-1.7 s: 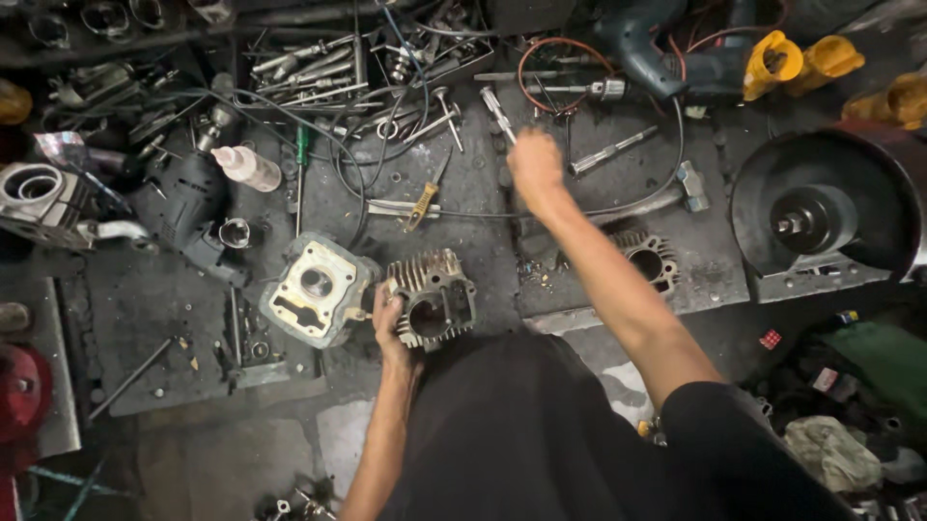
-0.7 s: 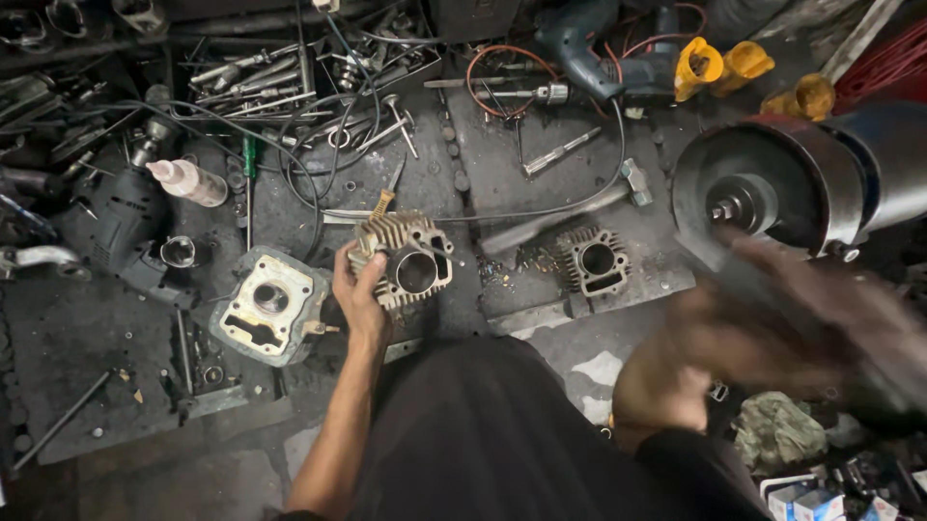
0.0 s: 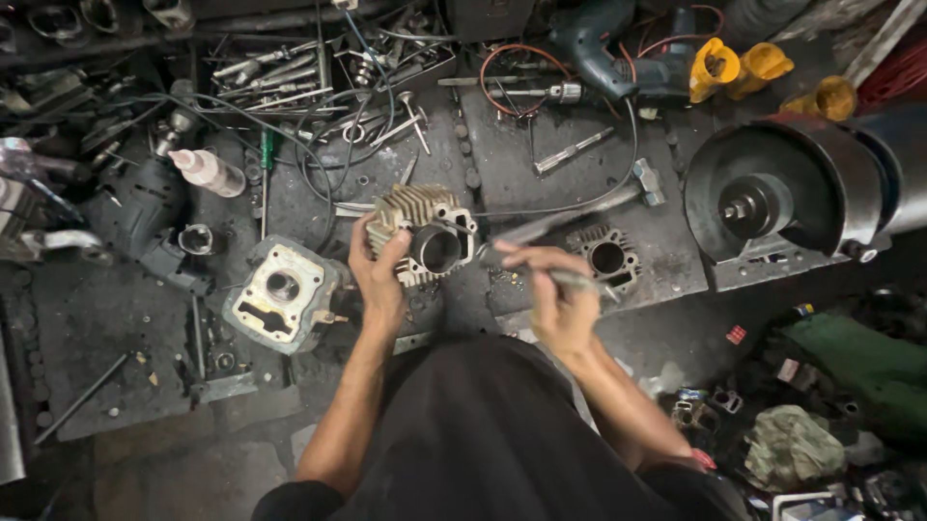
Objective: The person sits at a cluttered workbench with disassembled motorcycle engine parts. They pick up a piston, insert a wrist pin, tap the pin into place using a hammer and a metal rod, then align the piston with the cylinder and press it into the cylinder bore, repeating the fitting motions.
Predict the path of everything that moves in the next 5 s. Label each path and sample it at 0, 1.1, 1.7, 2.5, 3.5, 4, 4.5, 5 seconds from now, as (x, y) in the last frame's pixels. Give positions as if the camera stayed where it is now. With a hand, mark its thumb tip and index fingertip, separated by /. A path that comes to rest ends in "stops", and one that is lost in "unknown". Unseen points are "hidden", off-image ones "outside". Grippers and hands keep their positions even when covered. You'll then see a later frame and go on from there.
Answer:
finned engine cylinder with bright fins: (426, 236) (455, 297) (436, 300) (459, 268) (448, 286) (449, 286) (441, 282) (441, 282)
darker finned engine cylinder: (604, 258) (604, 258) (604, 258) (604, 258) (602, 260) (593, 300) (515, 288) (436, 183)
steel tap wrench: (543, 271) (528, 181) (501, 125) stops
left hand: (400, 237)/(383, 213) (451, 341)/(469, 312) (429, 296)/(416, 257) (421, 303)/(452, 287) (454, 329)/(438, 255) (459, 328)/(442, 256) (501, 290)/(500, 239) (428, 176)/(420, 138)
right hand: (568, 285)/(552, 280) (507, 190)/(532, 151) (477, 269)/(469, 269) (466, 306)/(474, 273) (597, 298)/(618, 264) (633, 299)/(607, 286) (557, 307)/(537, 277) (505, 268)/(497, 247)

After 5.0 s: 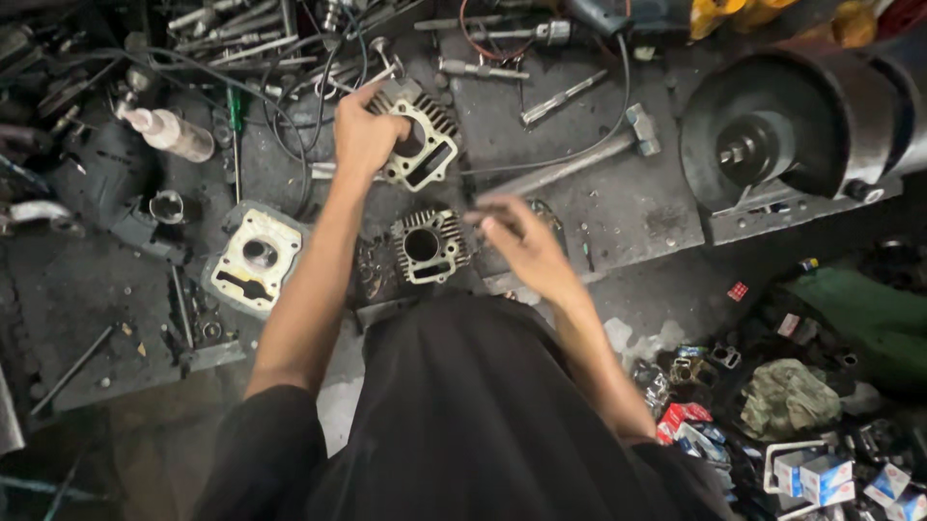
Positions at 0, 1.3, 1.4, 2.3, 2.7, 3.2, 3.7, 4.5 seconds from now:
darker finned engine cylinder: (413, 137) (416, 128) (416, 129) (413, 111) (408, 119) (405, 121) (405, 109) (408, 107)
steel engine valve: (387, 59) (376, 54) (386, 49) (475, 125) (449, 133) (511, 90) (544, 99) (565, 84)
left hand: (404, 130)/(393, 88) (409, 119)/(367, 80) (410, 119)/(369, 82) (411, 112)/(422, 64) (425, 76)/(412, 64) (425, 75)/(413, 71) stops
right hand: (485, 226)/(478, 203) (380, 88)/(398, 62) (378, 73)/(402, 61) (483, 136)/(486, 132) (462, 131)/(470, 133) (514, 118)/(512, 123) (514, 122)/(509, 131) (542, 114)/(534, 117)

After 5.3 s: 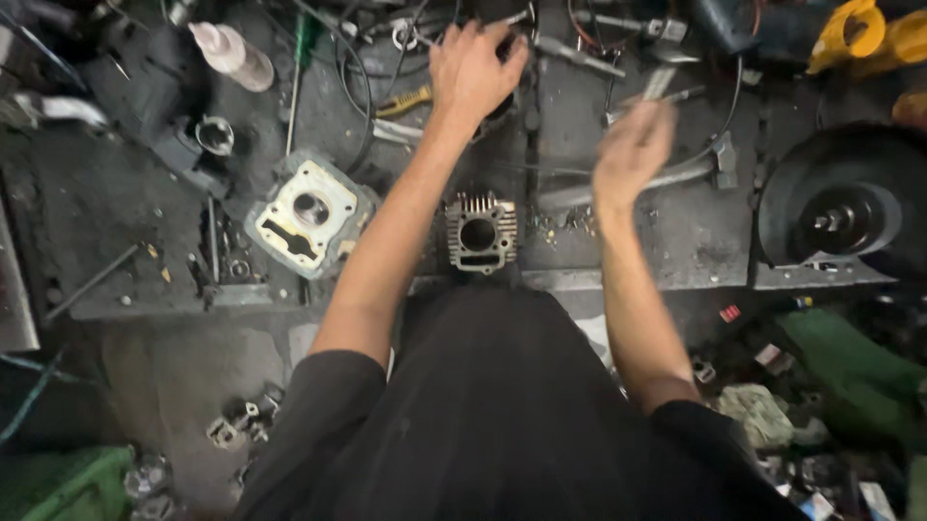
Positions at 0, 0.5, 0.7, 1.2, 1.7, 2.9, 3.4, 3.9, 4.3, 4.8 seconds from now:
darker finned engine cylinder: (492, 84) (492, 83) (490, 82) (488, 87) (487, 87) (501, 94) (499, 133) (500, 150) (504, 140) (504, 140)
steel engine valve: (659, 82) (696, 101) (546, 126) (643, 64) (709, 92) (576, 145) stops
thin metal rod: (455, 42) (455, 42) (455, 42) (455, 42) (455, 42) (455, 42) (455, 42) (455, 42) (464, 60) (586, 219)
left hand: (522, 43)/(505, 35) (523, 45)/(505, 36) (522, 44)/(506, 34) (522, 41)/(505, 33) (520, 42)/(504, 32) (523, 130)/(524, 83) (529, 129)/(524, 111) (522, 136)/(531, 109) (446, 46)/(452, 37) (571, 234)/(582, 190)
right hand: (629, 122)/(617, 124) (642, 124)/(627, 127) (555, 132)/(554, 139) (621, 116)/(605, 123) (651, 128)/(631, 133) (574, 187)/(573, 175) (591, 202)/(588, 190) (567, 217)/(564, 205) (570, 276)/(567, 264) (588, 304)/(586, 281)

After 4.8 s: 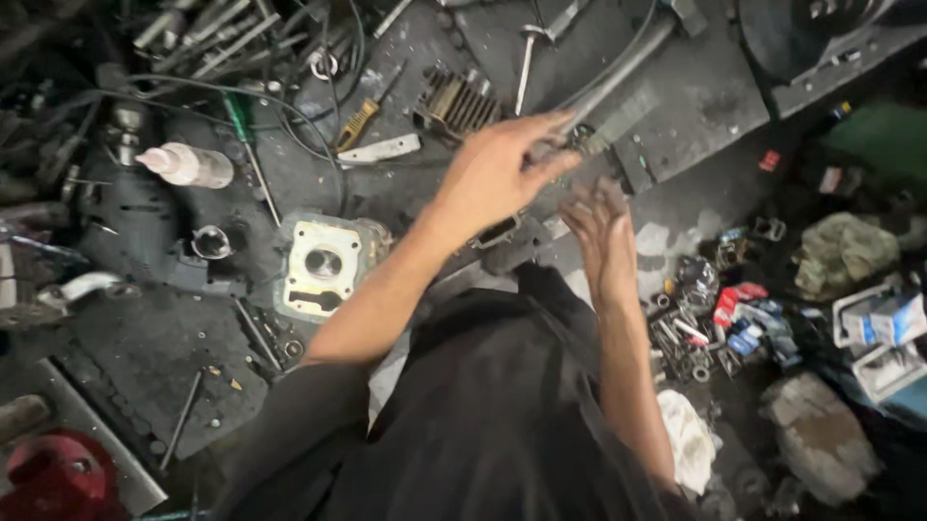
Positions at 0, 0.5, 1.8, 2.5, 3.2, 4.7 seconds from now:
darker finned engine cylinder: (458, 106) (458, 111) (395, 106) (394, 106) (398, 107) (404, 84)
steel engine valve: (526, 69) (526, 69) (526, 69) (526, 69) (526, 69) (521, 50)
thin metal rod: (568, 127) (616, 177) (527, 61) (482, 34) (487, 44) (473, 74)
left hand: (563, 154)/(552, 108) (493, 156)/(416, 86) (396, 97)/(354, 117) (398, 100)/(362, 111) (396, 97)/(359, 107) (421, 70)/(391, 43)
right hand: (617, 215)/(603, 195) (612, 177)/(604, 165) (537, 61)/(531, 52) (491, 21)/(487, 15) (484, 27)/(484, 22) (517, 71)/(531, 59)

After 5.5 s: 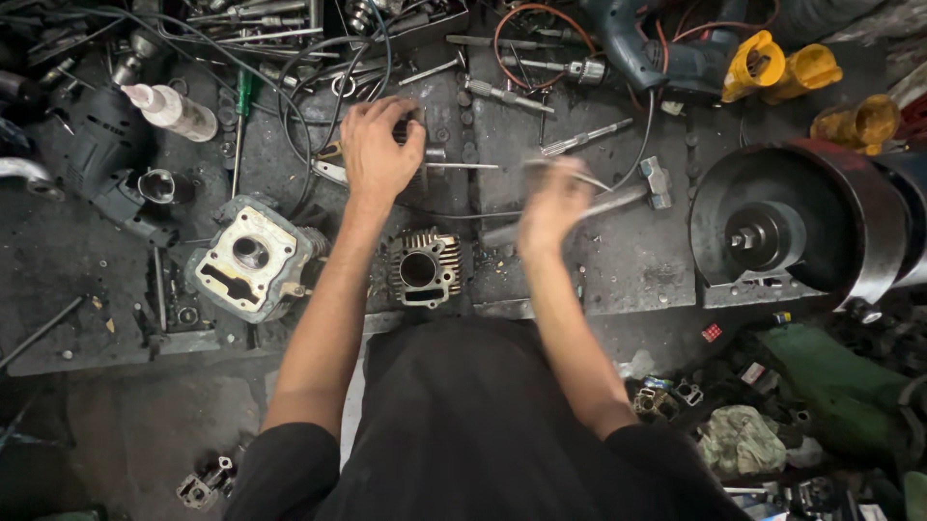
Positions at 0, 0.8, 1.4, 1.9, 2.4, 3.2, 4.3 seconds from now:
steel engine valve: (572, 174) (565, 146) (452, 88) stops
thin metal rod: (461, 165) (461, 165) hidden hidden (492, 225) outside hidden
left hand: (413, 124)/(411, 104) (415, 124)/(410, 106) (225, 174)/(200, 179) (218, 120)/(217, 127) (471, 249)/(472, 249) (251, 3)/outside (430, 173)/(381, 146)
right hand: (575, 162)/(569, 161) (567, 138)/(582, 127) (564, 199)/(567, 189) (545, 216)/(547, 208) (515, 214)/(498, 201) (559, 219)/(545, 208) (557, 242)/(545, 234)

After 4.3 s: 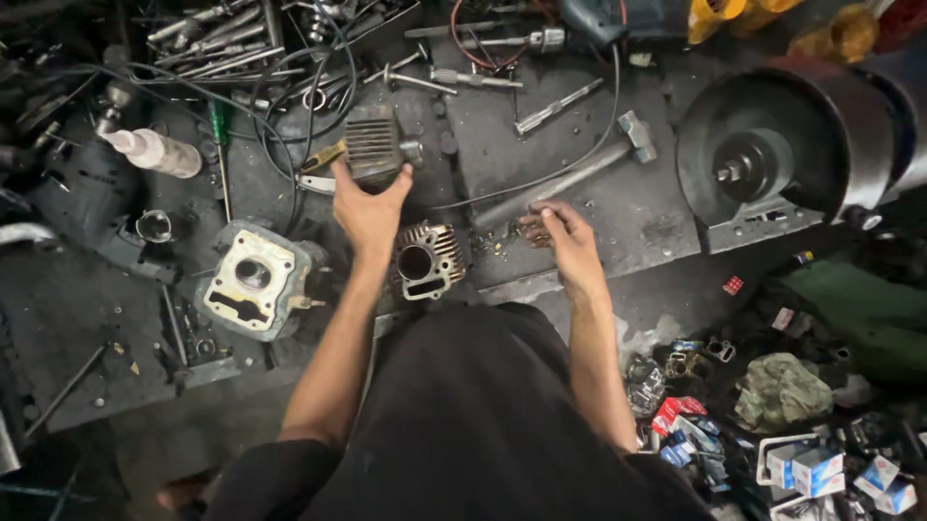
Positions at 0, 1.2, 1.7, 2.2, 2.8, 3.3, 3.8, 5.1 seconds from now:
darker finned engine cylinder: (375, 148) (440, 148) (440, 148) (431, 124) (419, 92) (419, 92) (419, 92) hidden
yellow-handled knife: (326, 155) (326, 155) (326, 155) (326, 155) (333, 145) (388, 192) hidden hidden
left hand: (408, 167)/(356, 150) (377, 230)/(361, 206) (410, 257)/(408, 228) (415, 254)/(420, 231) (333, 158)/(330, 137) (395, 201)/(380, 181) (414, 257)/(437, 227) (421, 262)/(407, 234)
right hand: (547, 214)/(534, 208) (508, 220)/(496, 216) (474, 222)/(474, 201) (467, 165)/(441, 114) (461, 151)/(463, 113) (485, 196)/(464, 181) (492, 251)/(491, 247) (473, 295)/(480, 289)

